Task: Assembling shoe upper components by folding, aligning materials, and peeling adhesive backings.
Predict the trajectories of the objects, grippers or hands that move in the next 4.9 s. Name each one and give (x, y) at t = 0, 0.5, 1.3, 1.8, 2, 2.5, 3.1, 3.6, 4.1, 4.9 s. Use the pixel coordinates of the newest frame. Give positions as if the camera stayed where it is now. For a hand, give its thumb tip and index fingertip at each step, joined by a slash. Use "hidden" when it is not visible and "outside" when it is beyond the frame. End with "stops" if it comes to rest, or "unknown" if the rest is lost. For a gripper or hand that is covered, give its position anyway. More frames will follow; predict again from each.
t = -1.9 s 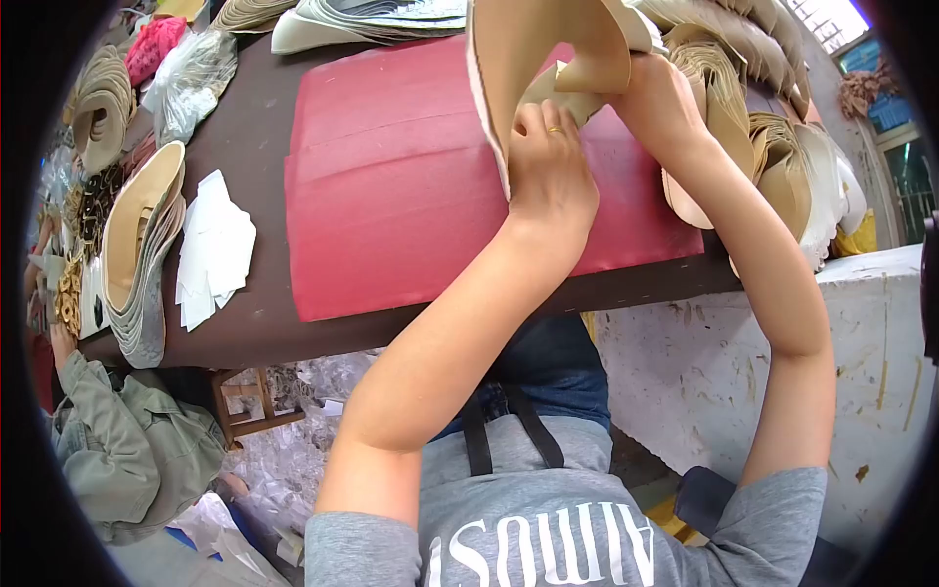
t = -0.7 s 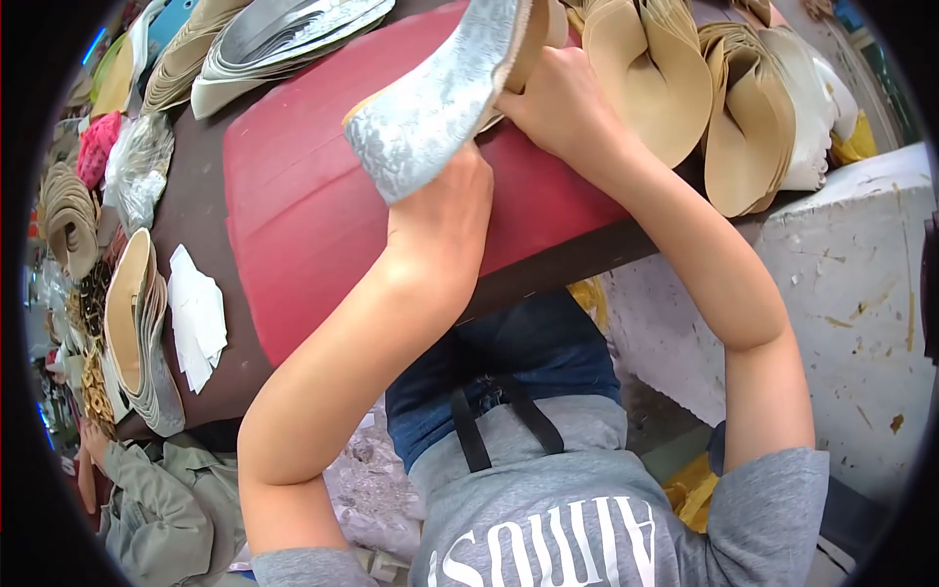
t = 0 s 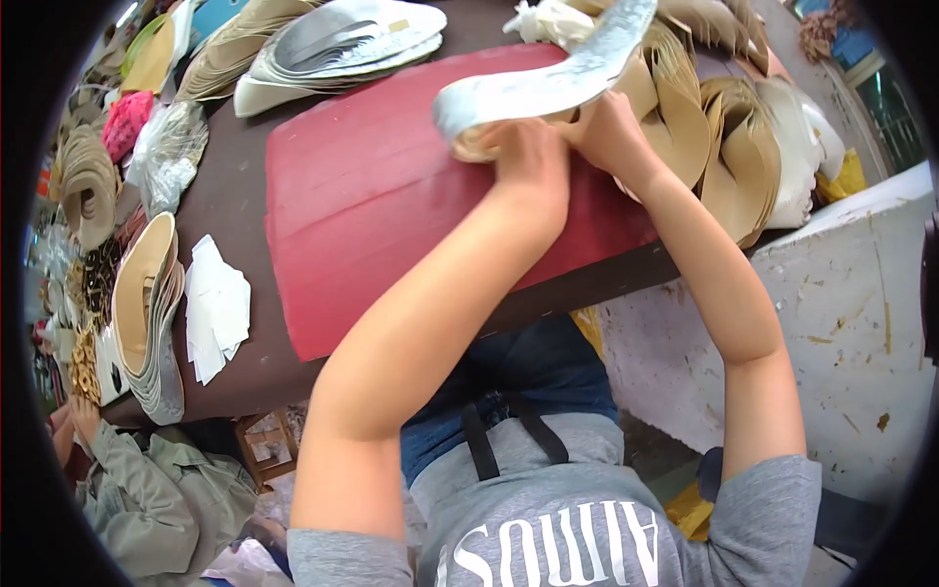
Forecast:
silver shoe upper with tan lining: (543, 88) (360, 236) (315, 244) (349, 205) (357, 196) (345, 184) (271, 151) (373, 131) (395, 98) (214, 228)
left hand: (528, 145)/(523, 136) (311, 298)/(311, 268) (325, 337)/(320, 298) (334, 322)/(341, 277) (322, 325)/(331, 285) (344, 297)/(360, 251) (312, 327)/(321, 301) (381, 311)/(379, 285) (421, 285)/(427, 252) (225, 358)/(230, 328)
right hand: (565, 109)/(573, 105) (456, 246)/(417, 224) (415, 318)/(387, 262) (365, 357)/(336, 288) (462, 263)/(445, 192) (424, 164)/(436, 118) (485, 286)/(456, 272) (489, 255)/(459, 232) (499, 254)/(463, 230) (302, 390)/(288, 358)

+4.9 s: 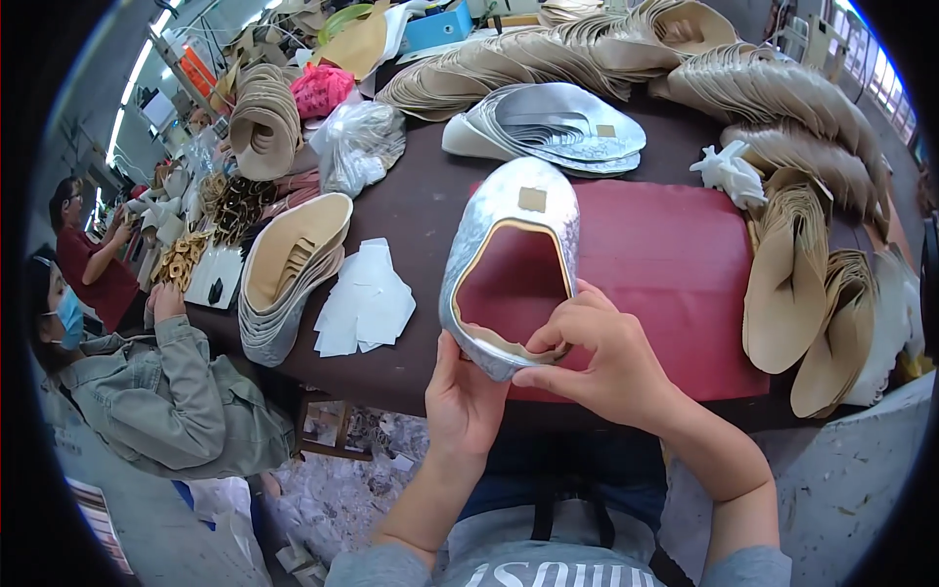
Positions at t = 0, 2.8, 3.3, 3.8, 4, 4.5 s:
silver shoe upper with tan lining: (514, 249) (332, 235) (305, 259) stops
silver shoe upper with white backing: (555, 125) (555, 125) (555, 125) (538, 120) (541, 122) (560, 275)
left hand: (446, 334)/(467, 316) (297, 346)/(308, 314) (292, 322)/(282, 314) (480, 219)/(482, 188) (532, 187)/(535, 156) (488, 407)/(500, 329)
right hand: (529, 382)/(533, 357) (578, 427)/(583, 405) (565, 373)/(558, 357) (571, 154)/(563, 134) (580, 136)/(576, 127) (532, 215)/(522, 218)

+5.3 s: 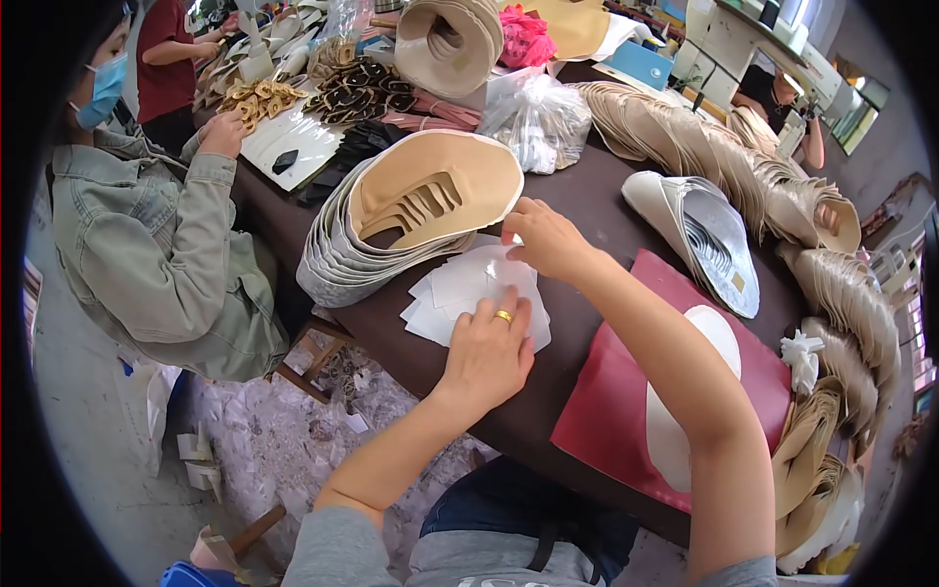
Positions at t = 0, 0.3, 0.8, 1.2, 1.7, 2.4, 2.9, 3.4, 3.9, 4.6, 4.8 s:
silver shoe upper with white backing: (697, 389) (697, 389) (697, 389) (697, 389) (733, 390) (781, 386) (767, 378) (772, 369) (756, 358) (781, 389) (770, 380)
white notched adhesive sheet: (496, 279) (486, 279) (601, 293) (689, 460) (788, 475) (832, 451) (828, 469) (800, 476) (787, 451) (844, 491) (834, 477)
left hand: (519, 338)/(518, 306) (528, 341)/(521, 309) (570, 369)/(560, 328) (661, 482)/(664, 471) (745, 484)/(759, 430) (802, 496)/(820, 456) (805, 480)/(797, 465) (794, 480)/(785, 474) (796, 454)/(779, 450) (827, 461)/(825, 439) (798, 486)/(808, 453)
right hand: (515, 251)/(506, 240) (493, 268)/(487, 266) (685, 319)/(667, 290) (727, 465)/(725, 459) (781, 498)/(785, 488) (823, 475)/(848, 457) (857, 468)/(880, 449) (820, 468)/(832, 446) (826, 462)/(823, 450) (846, 498)/(860, 486) (839, 484)/(860, 471)

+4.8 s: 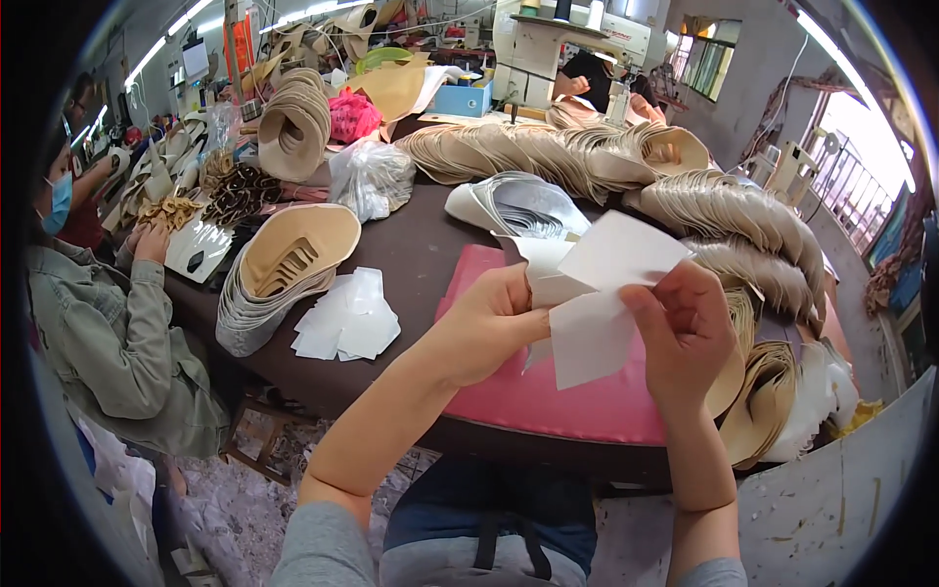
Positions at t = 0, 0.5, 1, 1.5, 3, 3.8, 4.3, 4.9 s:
silver shoe upper with white backing: (540, 271) (522, 265) (541, 275) (535, 267) (534, 259) (552, 260) (511, 271) (503, 280)
white notched adhesive sheet: (605, 293) (586, 284) (591, 331) (552, 319) (565, 327) (641, 321) (582, 297) (565, 318)
left hand: (561, 319)/(574, 294) (558, 308)/(574, 291) (589, 324)/(584, 330) (567, 319)/(563, 319) (552, 241)/(567, 246) (554, 259)/(564, 253) (518, 329)/(551, 297) (550, 330)/(545, 335)
right hand: (623, 297)/(649, 274) (603, 286)/(629, 265) (613, 294)/(611, 263) (618, 269)/(614, 260) (608, 321)/(620, 295) (640, 338)/(663, 327) (591, 308)/(622, 292) (588, 304)/(595, 269)

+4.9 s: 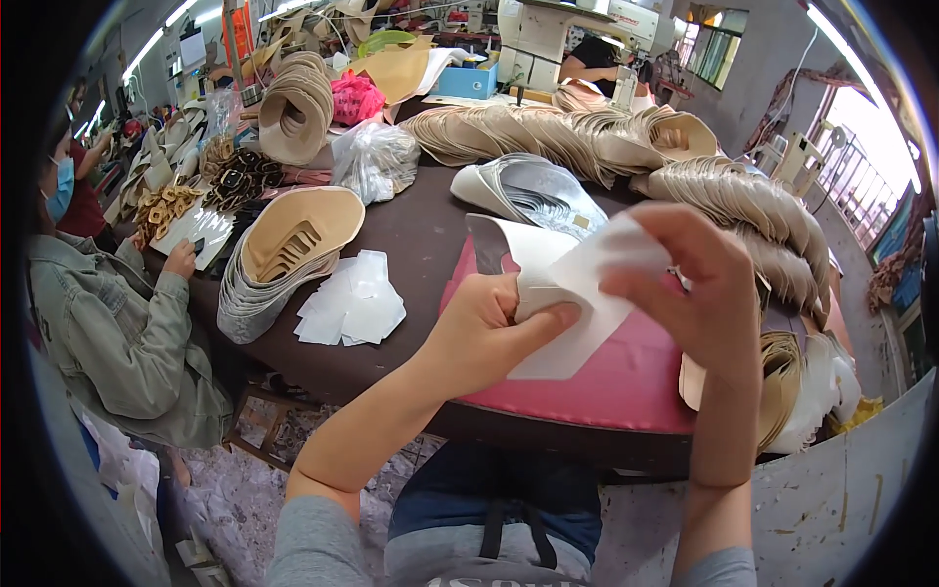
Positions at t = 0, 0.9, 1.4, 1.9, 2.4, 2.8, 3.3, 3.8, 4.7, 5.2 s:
silver shoe upper with white backing: (521, 261) (544, 257) (559, 265) (604, 266) (581, 296) (563, 287) (558, 334) (529, 298) (602, 275) (627, 279)
white notched adhesive sheet: (584, 301) (552, 305) (563, 311) (607, 313) (584, 305) (560, 306) (546, 353) (574, 367) (551, 254) (632, 318)
left hand: (568, 313)/(561, 319) (552, 297)/(540, 293) (580, 284)/(579, 257) (579, 227)/(608, 240) (528, 268)/(534, 278) (518, 315)/(515, 289) (542, 323)/(540, 323) (549, 337)/(605, 351) (591, 309)/(595, 293) (586, 314)/(608, 302)
right hand: (608, 286)/(616, 251) (600, 294)/(588, 294) (591, 321)/(587, 313) (631, 289)/(641, 269) (596, 299)/(602, 286) (654, 298)/(635, 309) (594, 331)/(587, 329) (632, 295)/(622, 287) (724, 221)/(719, 210) (687, 230)/(687, 228)

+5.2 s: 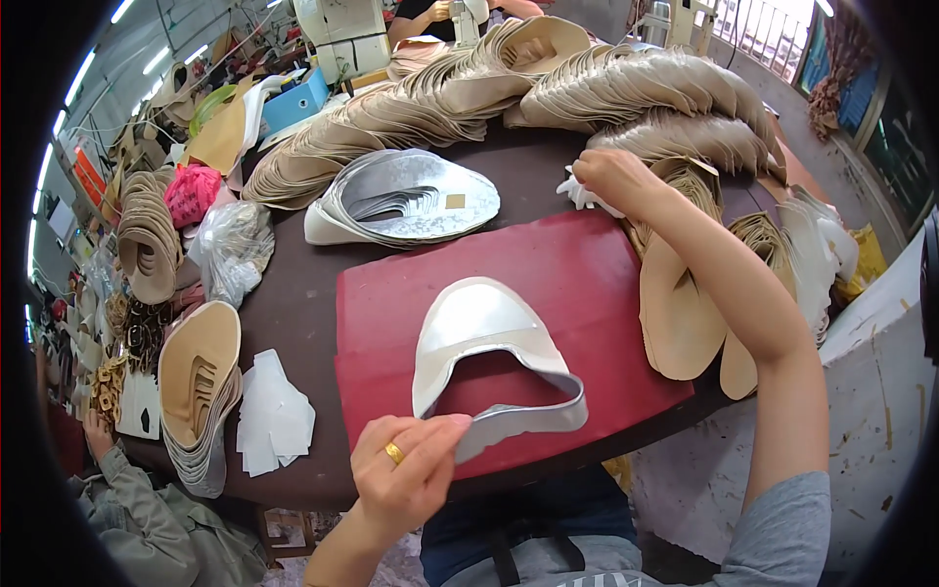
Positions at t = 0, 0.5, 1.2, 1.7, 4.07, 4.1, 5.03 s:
silver shoe upper with white backing: (491, 364) (499, 366) (506, 397) (507, 407) (491, 429) (489, 431) (434, 480)
white notched adhesive sheet: (516, 423) (539, 418) (542, 439) (518, 465) (506, 474) (504, 476) (396, 447)
white foam strip: hidden (599, 223) (611, 247) (528, 432) (515, 429) (513, 432) (457, 444)
left hand: (448, 444)/(467, 426) (483, 445)/(509, 397) (494, 452)/(509, 410) (482, 447)/(510, 397) (488, 446)/(485, 417) (485, 448)/(483, 420) (439, 481)/(442, 409)
right hand: (588, 182)/(587, 179) (613, 255)/(601, 258) (615, 273)/(604, 265) (552, 427)/(560, 393) (529, 427)/(535, 414) (528, 431)/(533, 417) (564, 390)/(564, 372)

